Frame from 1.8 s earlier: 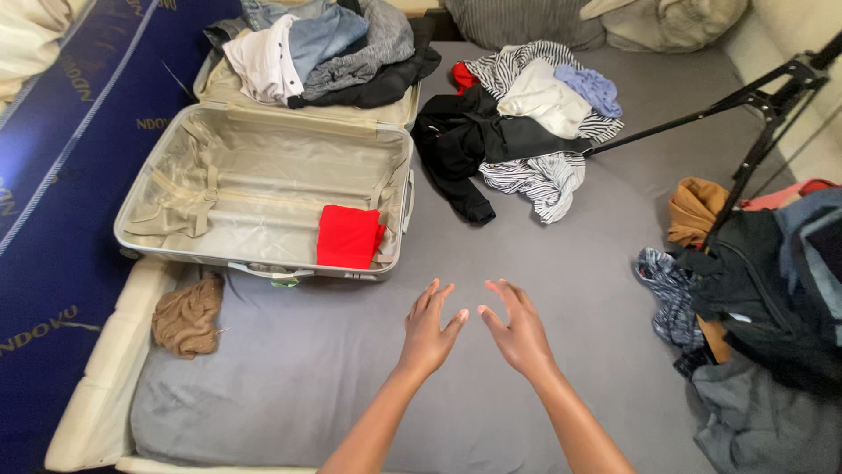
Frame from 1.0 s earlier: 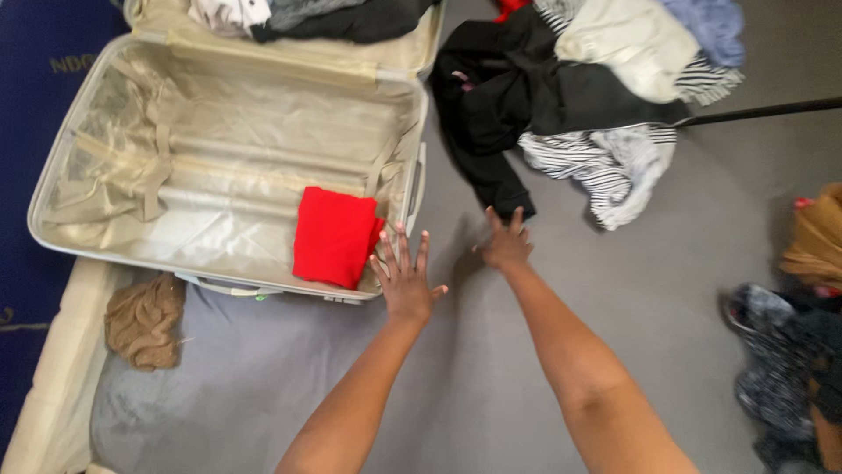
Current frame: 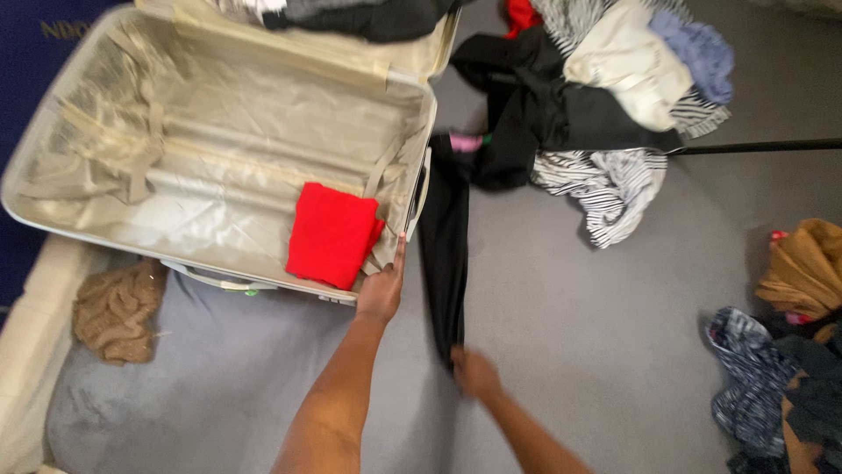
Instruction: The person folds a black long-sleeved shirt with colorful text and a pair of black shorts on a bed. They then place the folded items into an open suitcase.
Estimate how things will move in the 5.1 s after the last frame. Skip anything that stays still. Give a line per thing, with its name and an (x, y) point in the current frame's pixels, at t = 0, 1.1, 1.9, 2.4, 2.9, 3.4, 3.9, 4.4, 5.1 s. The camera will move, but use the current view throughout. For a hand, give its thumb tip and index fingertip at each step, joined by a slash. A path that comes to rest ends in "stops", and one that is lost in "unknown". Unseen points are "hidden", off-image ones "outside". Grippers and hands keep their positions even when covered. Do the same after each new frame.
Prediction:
black long-sleeved shirt with colorful text: (467, 165) outside outside outside outside outside outside outside outside
left hand: (388, 287)/(396, 237) (358, 394)/(366, 366) outside (392, 435)/(410, 443) outside outside outside outside outside
right hand: (460, 367)/(457, 361) outside outside outside outside outside outside outside outside/(540, 473)

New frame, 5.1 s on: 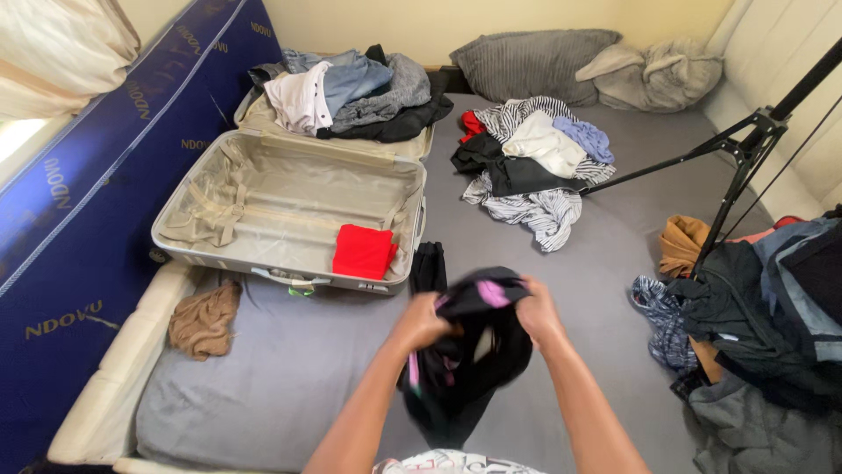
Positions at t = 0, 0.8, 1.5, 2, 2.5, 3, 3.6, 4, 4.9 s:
black long-sleeved shirt with colorful text: (467, 353) (465, 337) (456, 358) (463, 357) (471, 364) (459, 355) (447, 361) (448, 357) (445, 353)
left hand: (455, 329)/(449, 308) (422, 306)/(421, 284) (418, 316)/(418, 297) (443, 337)/(434, 320) (478, 362)/(474, 332) (446, 325)/(455, 318) (436, 330)/(433, 317) (419, 328)/(419, 316) (424, 331)/(417, 309)
right hand: (515, 297)/(506, 285) (471, 302)/(465, 291) (465, 325)/(458, 316) (490, 318)/(487, 300) (504, 319)/(499, 298) (488, 318)/(491, 307) (471, 331)/(475, 313) (451, 334)/(451, 316) (461, 351)/(445, 319)

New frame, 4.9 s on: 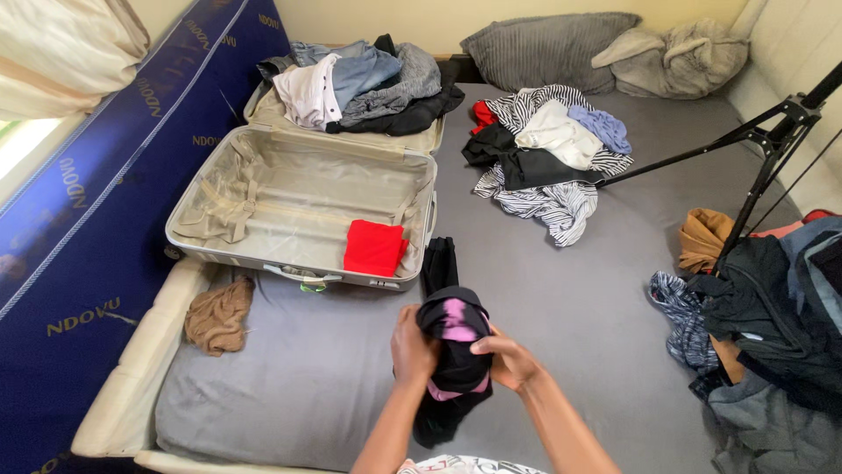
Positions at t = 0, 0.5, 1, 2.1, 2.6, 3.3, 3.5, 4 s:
black long-sleeved shirt with colorful text: (454, 355) (458, 362) (459, 355) (454, 359) (449, 366) (452, 364) (454, 371) (429, 359)
left hand: (432, 332)/(425, 310) (447, 345)/(436, 312) (446, 342)/(457, 321) (436, 323)/(457, 321) (450, 328)/(454, 320) (432, 326)/(453, 328) (447, 329)/(460, 327) (412, 322)/(410, 325)
right hand: (470, 354)/(454, 321) (474, 321)/(473, 305) (479, 328)/(482, 305) (492, 320)/(491, 312) (483, 324)/(479, 325) (483, 339)/(477, 340) (482, 345)/(481, 326) (692, 247)/(688, 237)

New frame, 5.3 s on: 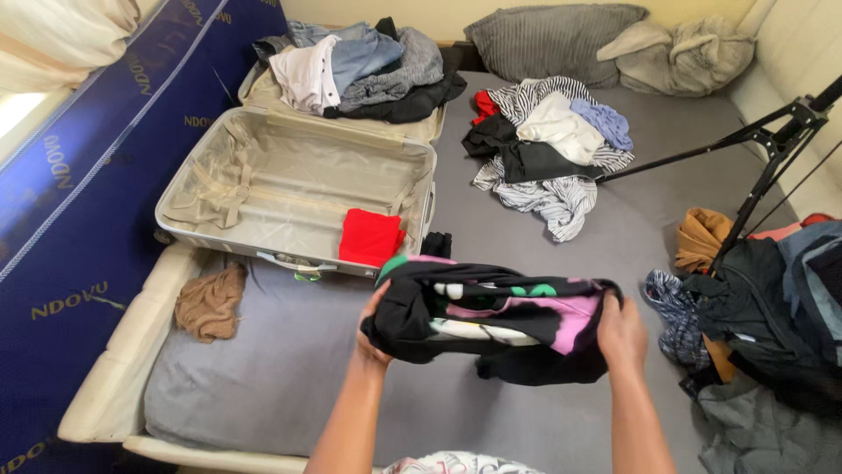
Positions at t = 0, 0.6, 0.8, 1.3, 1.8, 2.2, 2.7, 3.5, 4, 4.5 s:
black long-sleeved shirt with colorful text: (489, 323) (454, 351) (462, 344) (485, 325) (455, 350) (467, 346) (474, 374) (472, 364) stops
left hand: (385, 284)/(413, 275) (403, 315)/(405, 302) (427, 280)/(401, 271) (415, 289)/(429, 289) (426, 293)/(437, 294) (417, 289)/(420, 291) (472, 326)/(459, 327) (427, 296)/(431, 296) (476, 314)/(444, 311) (429, 299)/(450, 299)
right hand: (608, 295)/(614, 302) (470, 307)/(470, 305) (477, 274)/(476, 284) (541, 271)/(556, 268) (468, 326)/(474, 317) (512, 305)/(501, 304) (505, 301)/(492, 302) (497, 319)/(502, 289) (492, 294)/(485, 297) (481, 306)/(500, 310)

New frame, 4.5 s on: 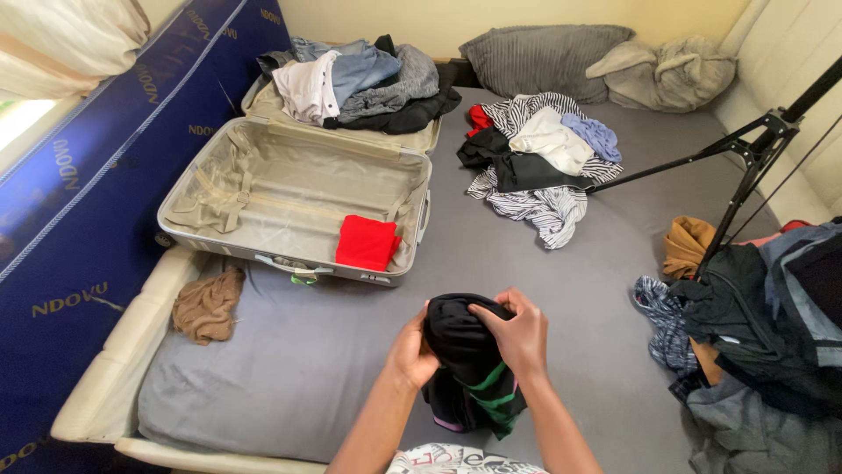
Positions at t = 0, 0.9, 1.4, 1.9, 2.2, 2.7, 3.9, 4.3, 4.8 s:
black long-sleeved shirt with colorful text: (471, 365) (471, 362) (471, 371) (475, 376) (475, 381) (483, 378) (468, 378) (474, 373) (474, 381)
left hand: (427, 302)/(447, 303) (440, 311)/(430, 309) (449, 311)/(458, 312) (444, 301)/(456, 299) (451, 301)/(463, 304) (482, 326)/(471, 319) (436, 310)/(455, 316) (463, 313)/(446, 303) (456, 318)/(461, 318)
right hand: (476, 306)/(495, 309) (512, 291)/(490, 290) (499, 295)/(514, 326) (494, 306)/(504, 294) (486, 318)/(481, 310) (512, 296)/(507, 306) (468, 318)/(471, 335) (506, 296)/(514, 323) (474, 327)/(481, 314)

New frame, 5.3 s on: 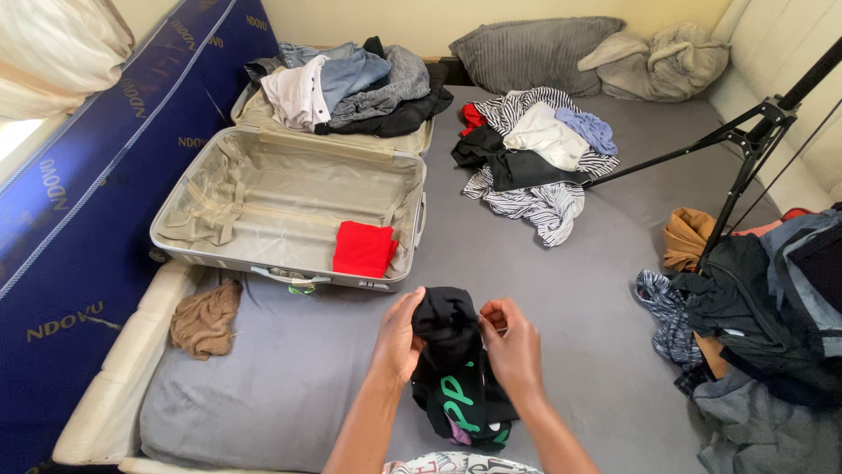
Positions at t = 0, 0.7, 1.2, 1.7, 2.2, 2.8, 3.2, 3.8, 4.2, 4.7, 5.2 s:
black long-sleeved shirt with colorful text: (460, 375) (468, 382) (466, 377) (471, 383) (466, 384) (468, 381) (464, 386) (446, 370) (430, 367) (431, 373) (405, 380)
left hand: (417, 292)/(425, 301) (466, 352)/(457, 305) (433, 334)/(424, 304) (433, 300)/(443, 304) (425, 298)/(440, 307) (452, 342)/(445, 323) (460, 323)/(439, 292) (325, 276)/(342, 274) (246, 288)/(244, 291) (391, 407)/(395, 394) (323, 416)/(310, 417)
right hand: (484, 318)/(487, 314) (483, 311)/(483, 328) (546, 280)/(541, 297) (505, 300)/(491, 305) (499, 297)/(505, 300) (507, 306)/(499, 310) (506, 303)/(497, 310) (520, 308)/(516, 319) (467, 391)/(485, 376) (437, 395)/(439, 377) (464, 375)/(461, 377)

